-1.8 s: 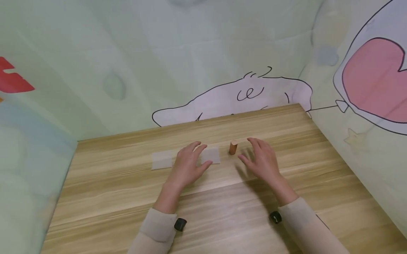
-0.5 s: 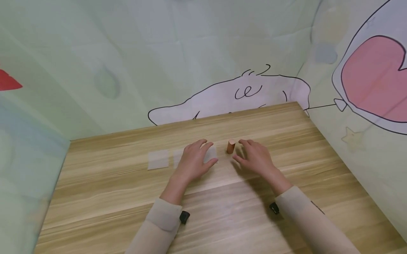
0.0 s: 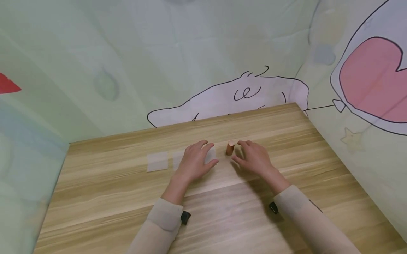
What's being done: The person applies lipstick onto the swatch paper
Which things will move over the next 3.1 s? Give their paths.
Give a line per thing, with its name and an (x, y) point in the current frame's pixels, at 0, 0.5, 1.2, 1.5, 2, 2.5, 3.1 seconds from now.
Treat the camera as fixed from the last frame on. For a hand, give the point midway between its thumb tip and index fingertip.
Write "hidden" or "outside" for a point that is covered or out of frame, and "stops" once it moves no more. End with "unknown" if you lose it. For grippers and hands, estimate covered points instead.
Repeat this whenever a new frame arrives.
rose-gold lipstick tube: (229, 152) (229, 152) (229, 152) (229, 153) (228, 153) (229, 149) (225, 144)
rose-gold lipstick cap: (230, 147) (230, 147) (230, 147) (230, 147) (228, 148) (223, 147) (220, 138)
left hand: (208, 152) (211, 151) (210, 150) (207, 150) (203, 150) (196, 151) (186, 151)
right hand: (228, 149) (226, 150) (221, 155) (220, 155) (218, 155) (214, 152) (210, 144)

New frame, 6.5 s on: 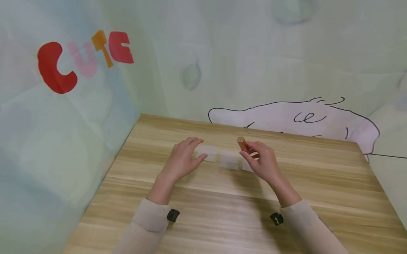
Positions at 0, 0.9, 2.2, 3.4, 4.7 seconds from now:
rose-gold lipstick tube: (247, 150) (232, 152) (218, 159) (217, 161) (230, 151)
rose-gold lipstick cap: (242, 143) (225, 145) (208, 154) (206, 159) (192, 151)
left hand: (198, 147) (188, 147) (195, 152) (204, 162) (191, 153)
right hand: (233, 148) (217, 150) (204, 159) (204, 161) (220, 154)

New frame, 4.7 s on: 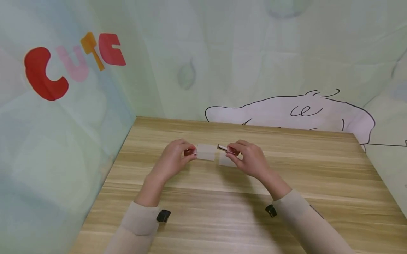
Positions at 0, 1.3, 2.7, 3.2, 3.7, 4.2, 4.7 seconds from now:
rose-gold lipstick cap: (191, 152) (167, 155) (160, 160) (161, 160) stops
left hand: (189, 154) (167, 156) (158, 160) (168, 149) (193, 148) (210, 150) (217, 149)

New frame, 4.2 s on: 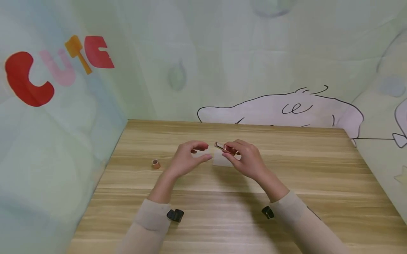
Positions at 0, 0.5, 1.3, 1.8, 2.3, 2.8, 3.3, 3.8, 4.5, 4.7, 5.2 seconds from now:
rose-gold lipstick tube: (226, 148) (223, 151) (219, 152) (218, 152) (219, 153) (220, 154) (219, 154) (218, 151) (221, 146) stops
left hand: (203, 151) (209, 150) (209, 152) (211, 153) (212, 154) (212, 155) (211, 155) (209, 153) (201, 150) (197, 149) (191, 148)

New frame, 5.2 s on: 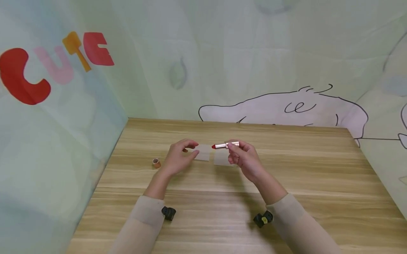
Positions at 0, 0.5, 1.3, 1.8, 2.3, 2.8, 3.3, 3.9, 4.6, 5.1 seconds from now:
rose-gold lipstick tube: (226, 145) (227, 145) (227, 145) (225, 145) (219, 141) (212, 141) (209, 142) (208, 142) (207, 146) (207, 147)
right hand: (220, 144) (221, 144) (221, 144) (219, 144) (213, 140) (204, 141) (200, 143) (196, 144) (196, 148) (196, 149)

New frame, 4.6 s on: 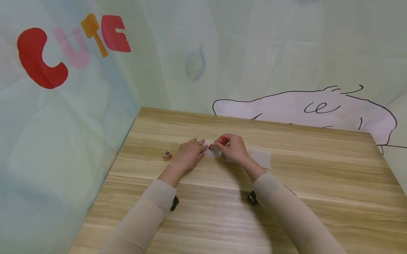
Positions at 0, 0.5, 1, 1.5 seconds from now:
rose-gold lipstick tube: (221, 143) (221, 143) (230, 137) (239, 135)
left hand: (200, 149) (199, 149) (200, 149) (212, 149)
right hand: (209, 144) (209, 145) (219, 137) (229, 135)

